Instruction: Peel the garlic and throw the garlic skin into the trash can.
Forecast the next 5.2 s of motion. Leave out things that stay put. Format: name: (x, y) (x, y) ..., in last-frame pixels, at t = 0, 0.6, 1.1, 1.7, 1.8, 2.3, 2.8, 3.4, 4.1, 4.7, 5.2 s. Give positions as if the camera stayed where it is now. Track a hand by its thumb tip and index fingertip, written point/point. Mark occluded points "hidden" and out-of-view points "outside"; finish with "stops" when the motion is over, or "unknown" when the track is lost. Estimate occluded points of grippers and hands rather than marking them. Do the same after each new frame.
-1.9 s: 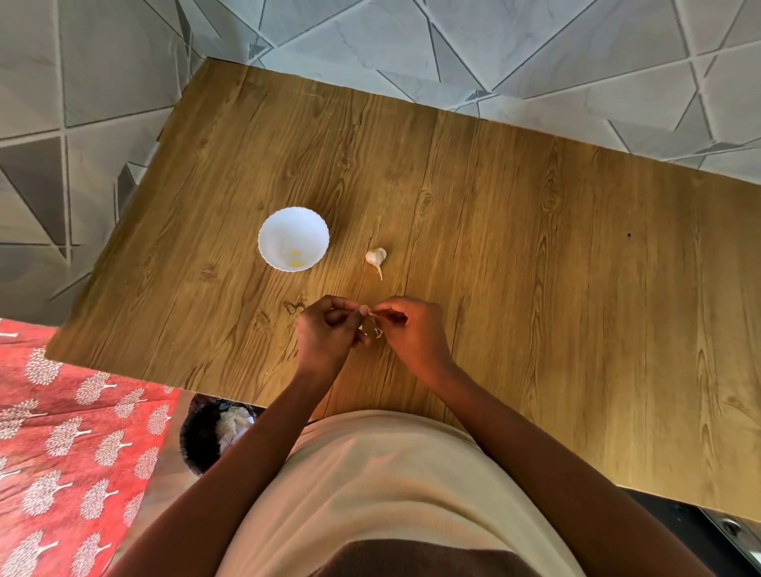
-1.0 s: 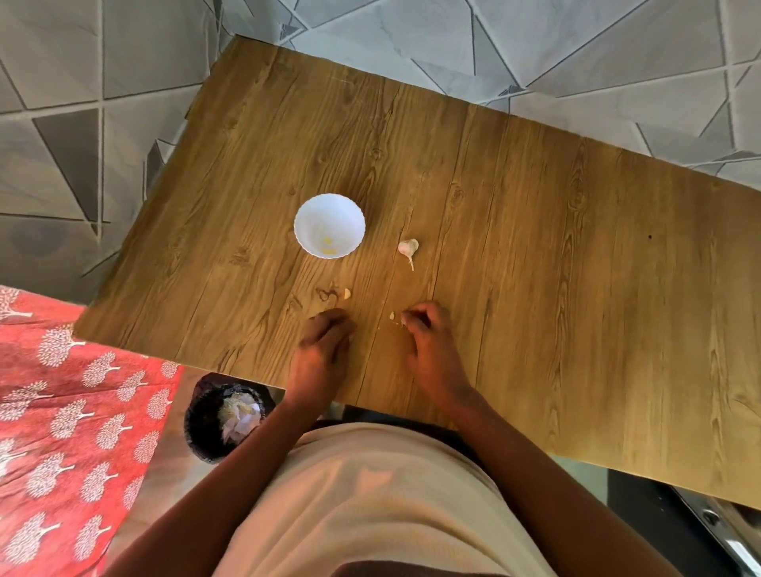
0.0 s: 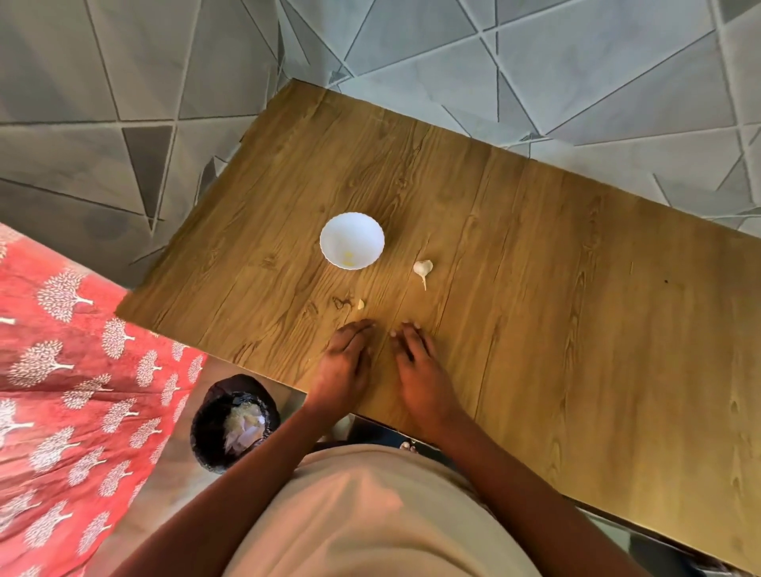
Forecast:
bits of garlic skin: (400, 337) (394, 353) (379, 346) (326, 348) (325, 353) (327, 359) (329, 364) (327, 366) (333, 377) (205, 452) hidden
left hand: (369, 348)/(373, 328) (368, 310)/(406, 316) (376, 298)/(424, 303) (315, 305)/(358, 300) (311, 310)/(357, 306) (310, 316)/(357, 311) (309, 319)/(359, 316) (310, 320)/(362, 322) (310, 336)/(361, 327) (170, 419)/(216, 390) (186, 431)/(210, 412)
right hand: (402, 365)/(396, 339) (402, 340)/(395, 330) (383, 336)/(390, 335) (404, 344)/(391, 323) (394, 355)/(382, 337) (397, 360)/(397, 341) (397, 351)/(396, 337) (392, 352)/(394, 341) (401, 348)/(401, 331) (216, 428)/(202, 419) (199, 445)/(192, 440)

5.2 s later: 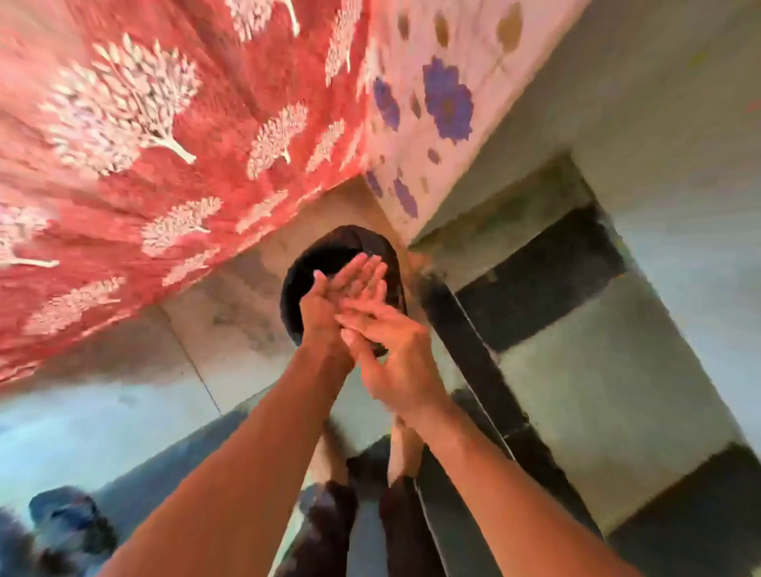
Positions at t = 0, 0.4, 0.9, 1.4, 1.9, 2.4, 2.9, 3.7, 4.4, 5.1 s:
left hand: (319, 275)/(366, 271) (294, 277)/(336, 279) (294, 264)/(342, 266) (319, 275)/(330, 277) (723, 277)/(725, 263) unknown
right hand: (351, 325)/(343, 306) (318, 319)/(318, 293) (338, 277)/(335, 266) (353, 281)/(352, 278) outside unknown

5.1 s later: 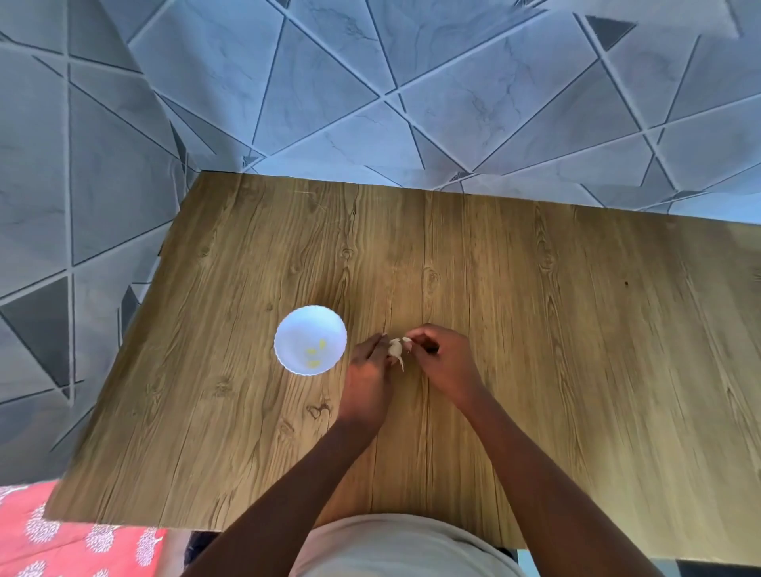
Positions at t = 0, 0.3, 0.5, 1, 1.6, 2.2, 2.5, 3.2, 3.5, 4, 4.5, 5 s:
garlic clove: (408, 344) (402, 367) (394, 381) (382, 389) (380, 397) (377, 405) (389, 419) (388, 423) (387, 425) (386, 427) (391, 424) (390, 419)
left hand: (384, 368)/(390, 341) (380, 375)/(387, 352) (385, 382)/(390, 367) (378, 393)/(380, 383) (380, 402)/(377, 396) (373, 407)/(373, 400) (365, 416)/(368, 414) (364, 436)/(361, 425) (354, 443)/(363, 423) (371, 427)/(386, 416) (380, 426)/(393, 421) (385, 418)/(396, 419)
right hand: (409, 344)/(404, 337) (402, 369)/(402, 359) (401, 385)/(401, 367) (389, 388)/(383, 378) (379, 398)/(381, 384) (388, 402)/(376, 389) (393, 421)/(389, 425) (387, 422)/(393, 404) (379, 420)/(383, 404) (392, 434)/(388, 438) (414, 453)/(406, 428) (411, 428)/(400, 416)

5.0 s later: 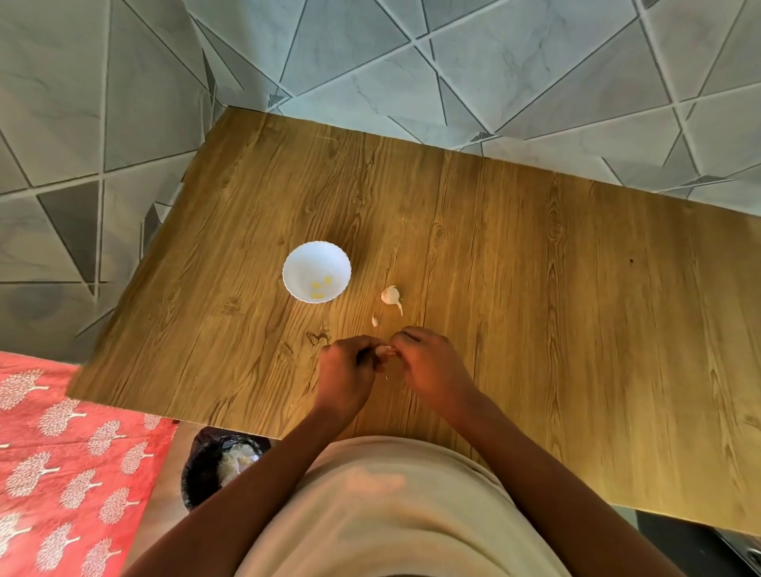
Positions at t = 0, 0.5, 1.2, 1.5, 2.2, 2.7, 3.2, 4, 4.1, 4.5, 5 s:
garlic clove: (383, 350) (384, 353) (393, 351) (391, 355) (385, 356) (385, 355) (388, 367) (382, 359) (383, 362) (382, 363) (388, 350)
left hand: (378, 348)/(387, 350) (374, 354)/(389, 352) (387, 353)/(388, 352) (386, 356)/(386, 354) (378, 356)/(383, 346) (383, 354)/(385, 348) (374, 367)/(385, 363) (374, 360)/(378, 356) (376, 361)/(379, 359) (364, 362)/(374, 358) (371, 359)/(374, 348)
right hand: (401, 362)/(392, 349) (391, 352)/(389, 357) (396, 355)/(386, 352) (397, 363)/(394, 374) (395, 361)/(384, 357) (401, 365)/(395, 356) (408, 375)/(398, 369) (385, 366)/(385, 353) (387, 362)/(383, 356) (386, 363)/(382, 358) (392, 354)/(390, 350)

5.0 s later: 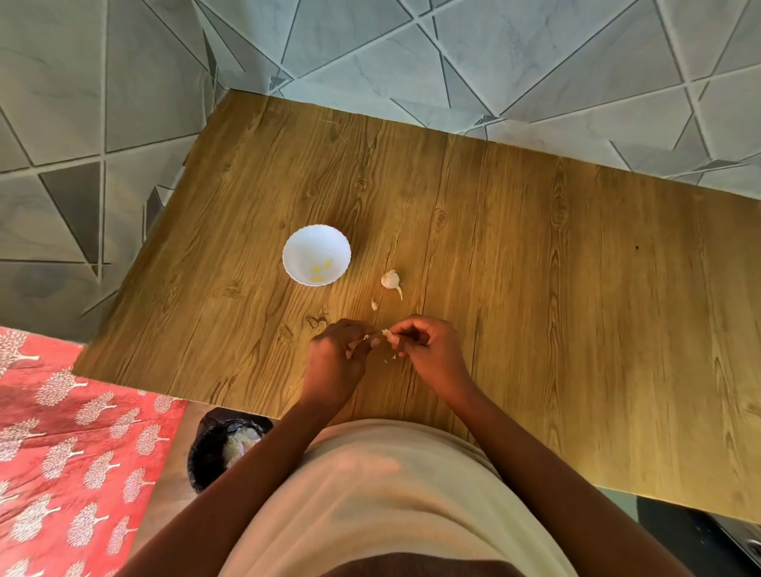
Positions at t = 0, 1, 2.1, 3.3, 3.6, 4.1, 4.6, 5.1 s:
garlic clove: (386, 333) (383, 336) (380, 332) (383, 330) (375, 322) (376, 326) (380, 339) (382, 338)
right hand: (391, 337)/(388, 333) (387, 341)/(383, 333) (396, 342)/(397, 343) (390, 331)/(397, 320) (385, 337)/(390, 326) (392, 323)/(384, 319) (397, 333)/(384, 331) (398, 333)/(391, 325)

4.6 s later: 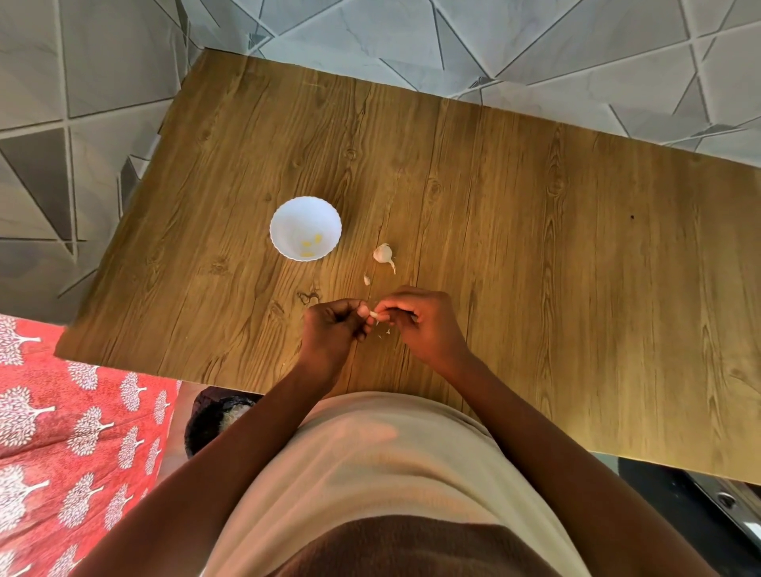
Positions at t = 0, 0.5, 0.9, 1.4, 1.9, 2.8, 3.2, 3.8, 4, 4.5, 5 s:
garlic clove: (373, 314) (375, 313) (376, 306) (376, 307) (376, 304) (380, 307) (379, 306) (379, 307) (375, 307) (366, 302) (361, 304)
left hand: (363, 312)/(374, 318) (367, 310)/(371, 311) (365, 309)/(366, 306) (365, 309)/(367, 305) (365, 306)/(365, 294) (378, 308)/(375, 304) (372, 303)/(371, 302) (377, 307)/(375, 304) (365, 308)/(371, 307) (351, 303)/(366, 300) (343, 305)/(358, 294)
right hand: (391, 307)/(377, 306) (392, 308)/(385, 300) (385, 307)/(382, 293) (385, 310)/(383, 297) (387, 304)/(383, 292) (385, 305)/(384, 294) (383, 303)/(383, 292) (385, 307)/(386, 286) (381, 312)/(384, 289) (377, 306)/(382, 290) (363, 310)/(373, 296)

